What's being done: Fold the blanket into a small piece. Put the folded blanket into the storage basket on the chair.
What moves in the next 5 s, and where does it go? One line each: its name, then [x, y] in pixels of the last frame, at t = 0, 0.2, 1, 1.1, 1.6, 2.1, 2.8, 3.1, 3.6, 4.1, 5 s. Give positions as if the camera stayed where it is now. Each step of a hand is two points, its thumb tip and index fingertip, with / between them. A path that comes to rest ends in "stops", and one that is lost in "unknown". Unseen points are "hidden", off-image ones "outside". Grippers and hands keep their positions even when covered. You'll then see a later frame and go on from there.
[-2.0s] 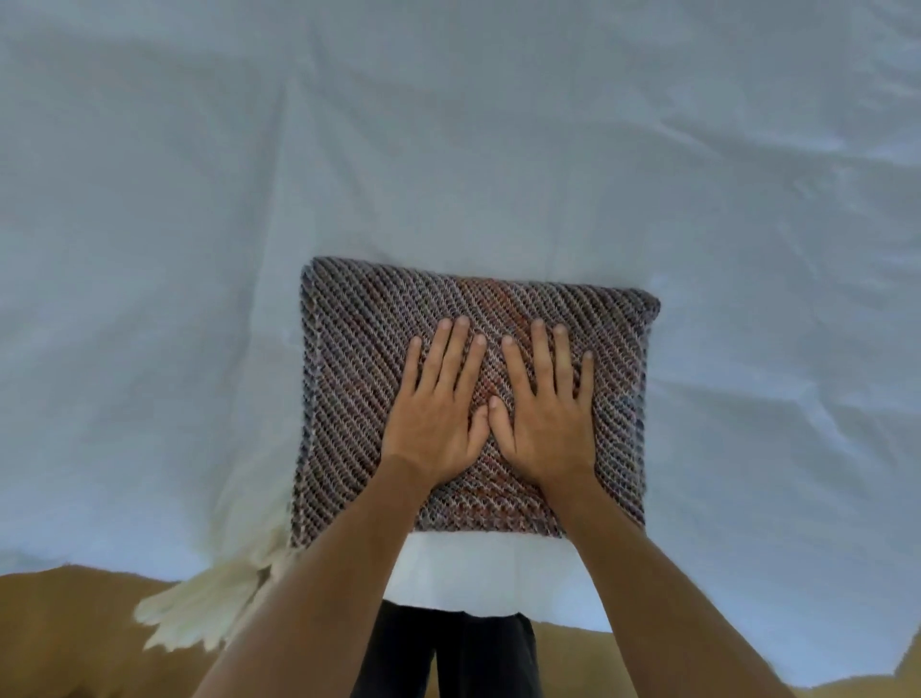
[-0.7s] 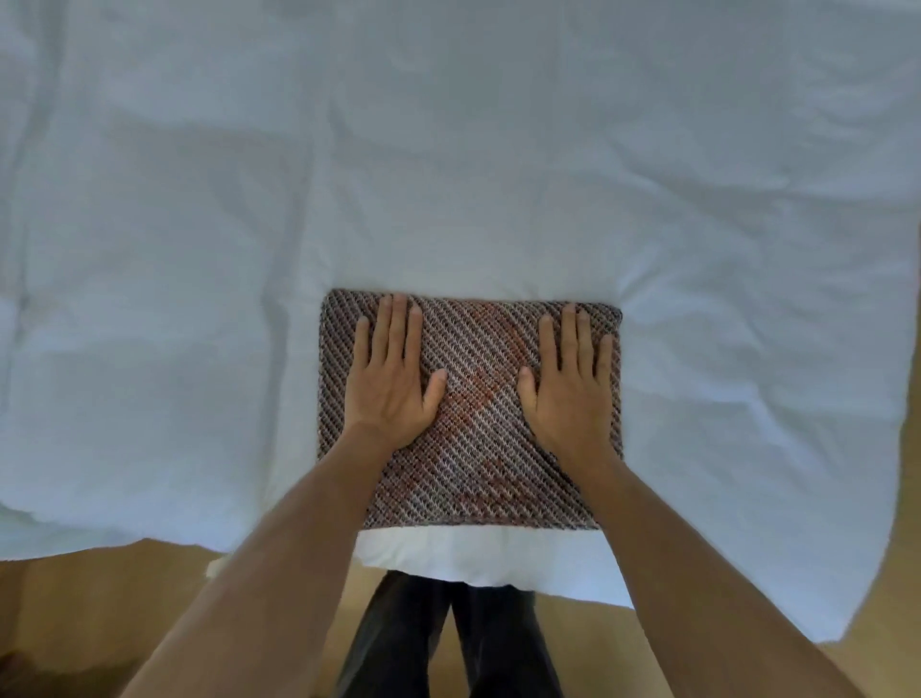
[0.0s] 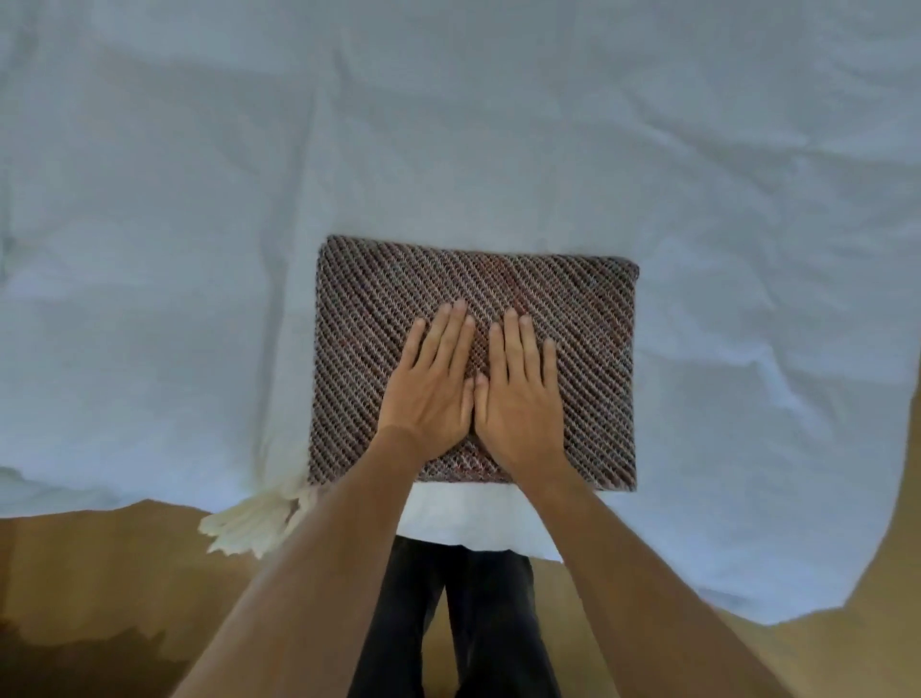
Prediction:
gray and rust knit blanket with tassels: [475, 366] [474, 365] [473, 361] [473, 370] [475, 373] [478, 376] [587, 566] outside outside outside outside
left hand: [477, 369]/[462, 311] [464, 395]/[452, 343] [401, 417]/[390, 362] [395, 423]/[385, 371] [352, 350]/[317, 322] [368, 377]/[334, 334] [390, 430]/[389, 301] [671, 658]/[857, 546] outside outside outside
right hand: [483, 371]/[504, 322] [475, 399]/[494, 353] [541, 408]/[564, 360] [542, 416]/[565, 368] [589, 367]/[612, 340] [593, 387]/[613, 370] outside/[876, 643] outside outside outside outside

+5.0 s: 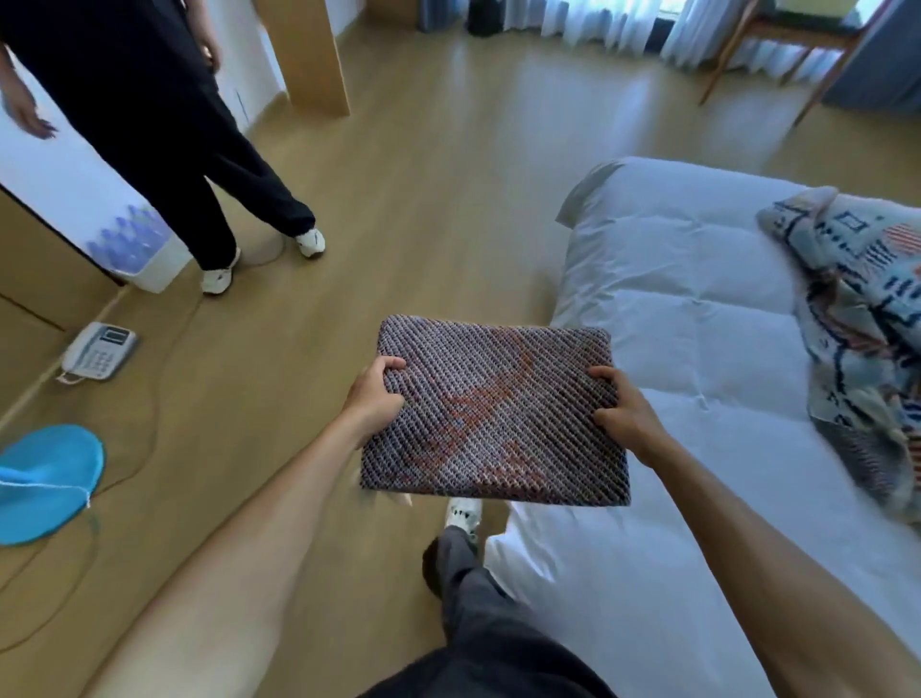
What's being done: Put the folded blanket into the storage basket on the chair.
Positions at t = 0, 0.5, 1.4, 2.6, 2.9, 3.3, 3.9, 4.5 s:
gray and rust knit blanket with tassels: [495, 412] [519, 226] [569, 58] outside outside outside outside outside
left hand: [392, 401]/[405, 366] [440, 202]/[454, 182] [519, 33]/[529, 26] outside outside outside outside outside
right hand: [602, 419]/[587, 372] [604, 241]/[600, 208] [630, 69]/[629, 52] outside outside outside outside outside

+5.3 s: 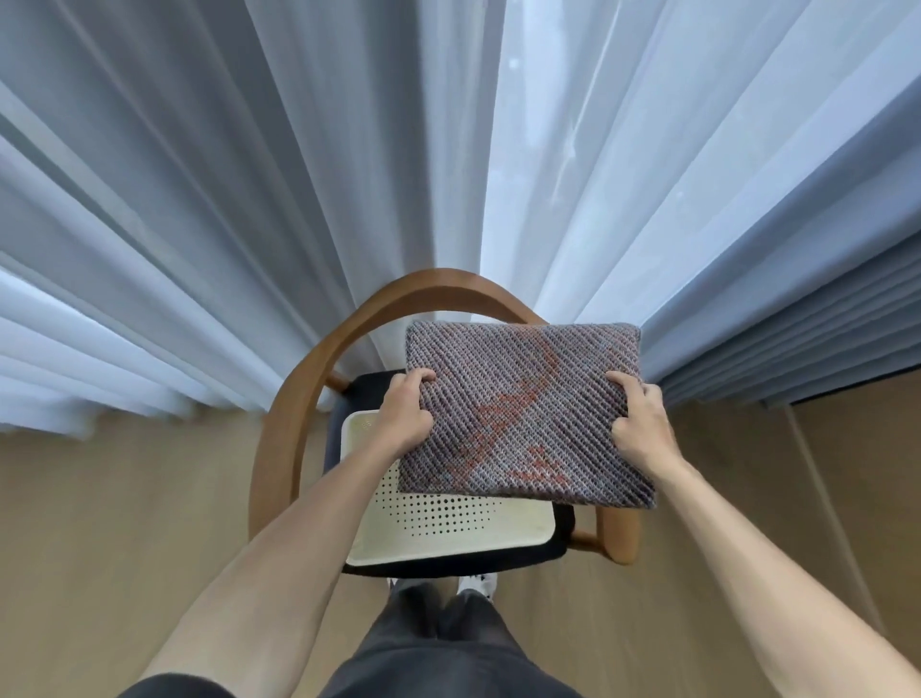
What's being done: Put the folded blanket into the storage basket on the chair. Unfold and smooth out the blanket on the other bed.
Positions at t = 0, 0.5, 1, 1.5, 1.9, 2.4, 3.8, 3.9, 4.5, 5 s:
gray and rust knit blanket with tassels: [524, 412] [451, 459] [445, 466] [441, 466] [441, 470] [443, 471] [447, 473] [447, 473] [447, 473] hidden
left hand: [417, 411]/[434, 373] [370, 479]/[377, 445] [365, 494]/[367, 461] [377, 491]/[376, 458] [386, 504]/[392, 459] [381, 522]/[400, 474] [436, 474]/[420, 440] [447, 479]/[434, 442] [648, 620]/[667, 545] outside
right hand: [626, 416]/[606, 373] [540, 468]/[521, 428] [523, 479]/[512, 442] [512, 488]/[504, 446] [511, 494]/[497, 462] [507, 498]/[501, 462] [514, 478]/[534, 466] [534, 485]/[554, 476] outside outside

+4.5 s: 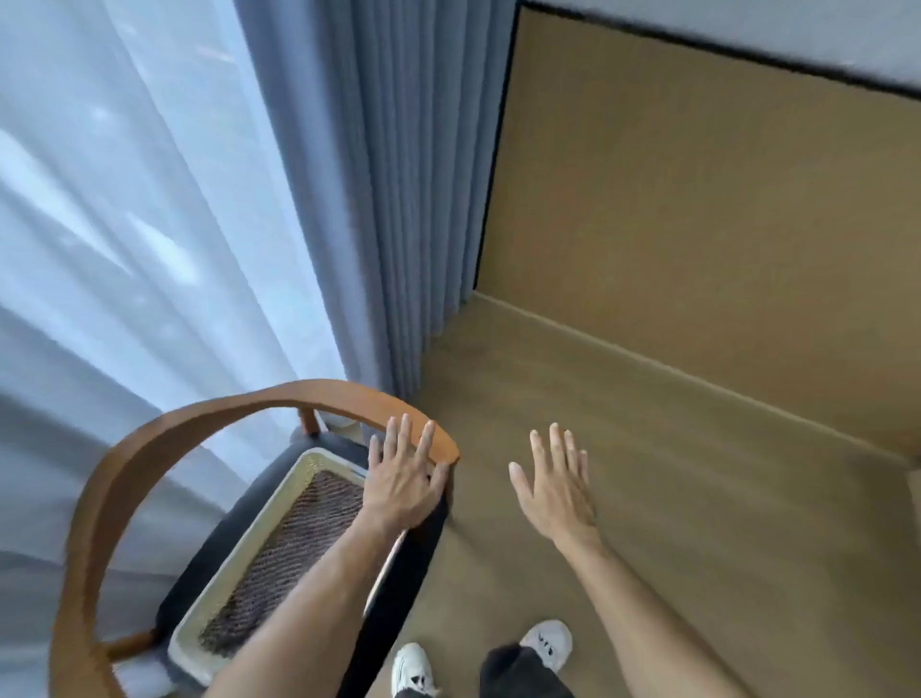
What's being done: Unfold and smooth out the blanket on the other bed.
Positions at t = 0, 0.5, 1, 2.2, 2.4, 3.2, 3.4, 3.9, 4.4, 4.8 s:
left hand: [446, 459]/[429, 416] [832, 560]/[799, 493] outside unknown
right hand: [516, 461]/[536, 437] outside outside unknown

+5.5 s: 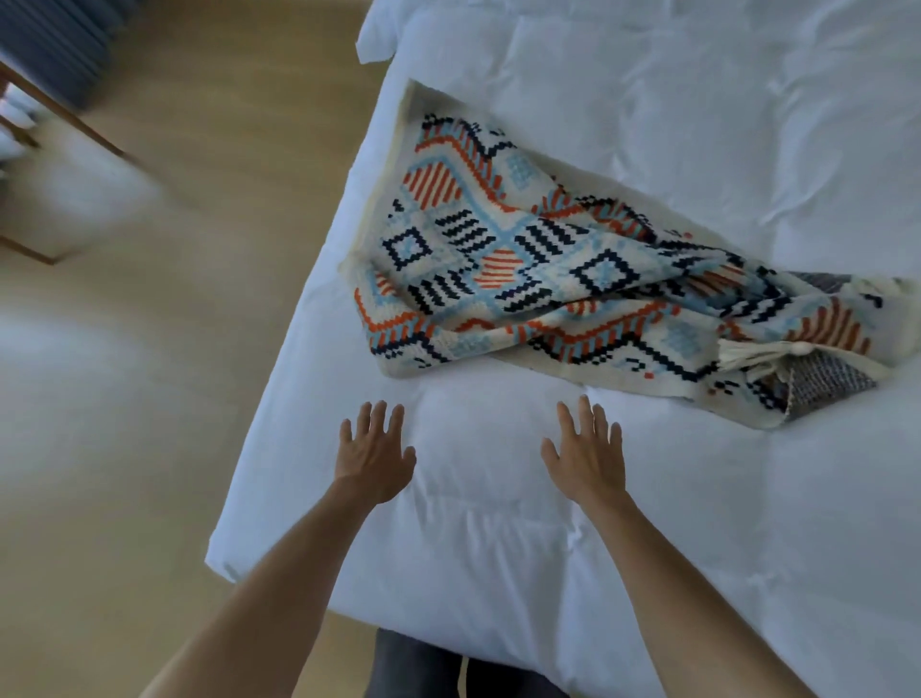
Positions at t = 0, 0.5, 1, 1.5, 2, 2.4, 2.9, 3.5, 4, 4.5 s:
cream geometric-patterned blanket: [561, 273] [566, 279] [563, 282] [559, 325] [556, 323] [557, 327] [555, 329] [552, 329] [554, 340] [539, 342]
left hand: [413, 440]/[397, 397] [406, 370]/[426, 337] [399, 379]/[409, 372] [399, 458]/[404, 435] [363, 447]/[376, 440] [388, 447]/[382, 450] [372, 491]/[378, 461] [293, 484]/[320, 457] [244, 503]/[270, 483] [376, 489]/[376, 463]
right hand: [547, 435]/[564, 398] [557, 383]/[559, 360] [590, 410]/[579, 404] [606, 511]/[603, 486] [498, 501]/[486, 478] [496, 500]/[486, 483] [501, 497]/[490, 481] [520, 502]/[505, 487] [501, 527]/[487, 508] [501, 523]/[501, 516]

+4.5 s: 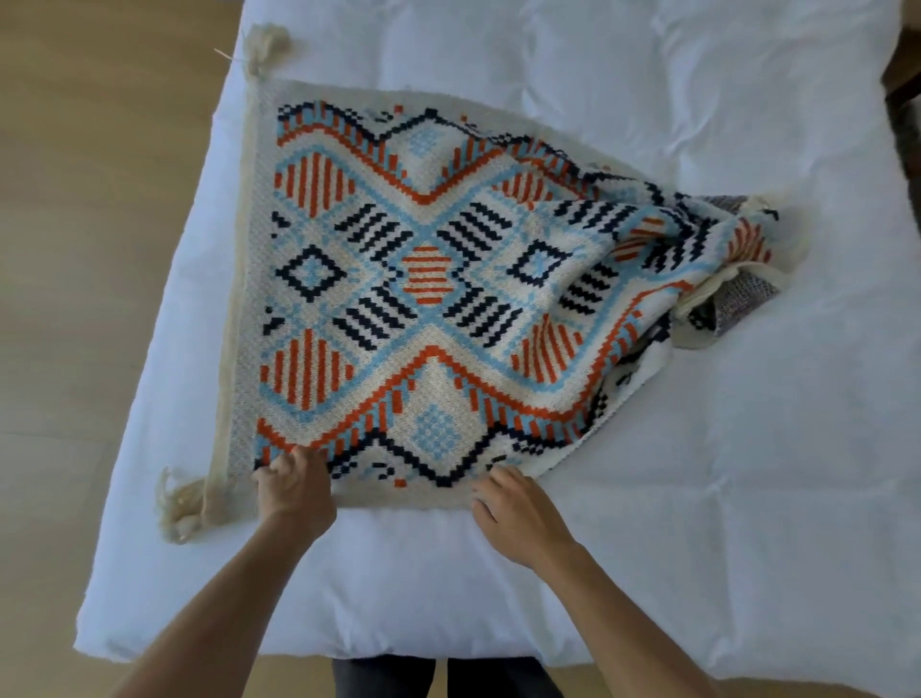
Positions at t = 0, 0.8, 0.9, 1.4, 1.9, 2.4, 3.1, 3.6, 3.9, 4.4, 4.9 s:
cream geometric-patterned blanket: [482, 288] [523, 275] [528, 278] [532, 282] [587, 289] [581, 287] [573, 307] [556, 306] [556, 306] [593, 304] [599, 288]
left hand: [318, 489]/[311, 458] [690, 349]/[687, 305] [681, 349]/[689, 297] [665, 358]/[678, 328] [731, 463]/[743, 437] [662, 485]/[680, 450] [651, 526]/[659, 497] [632, 441]/[636, 411] [659, 309]/[651, 289] [661, 211]/[686, 186] [693, 138]/[716, 86]
right hand: [478, 490]/[473, 484] [782, 343]/[768, 310] [755, 337]/[744, 300] [757, 369]/[769, 354] [892, 469]/[885, 459] [892, 490]/[907, 446] [889, 568]/[872, 544] [805, 429]/[786, 414] [813, 332]/[803, 323] [781, 253]/[769, 243] [799, 137]/[817, 93]

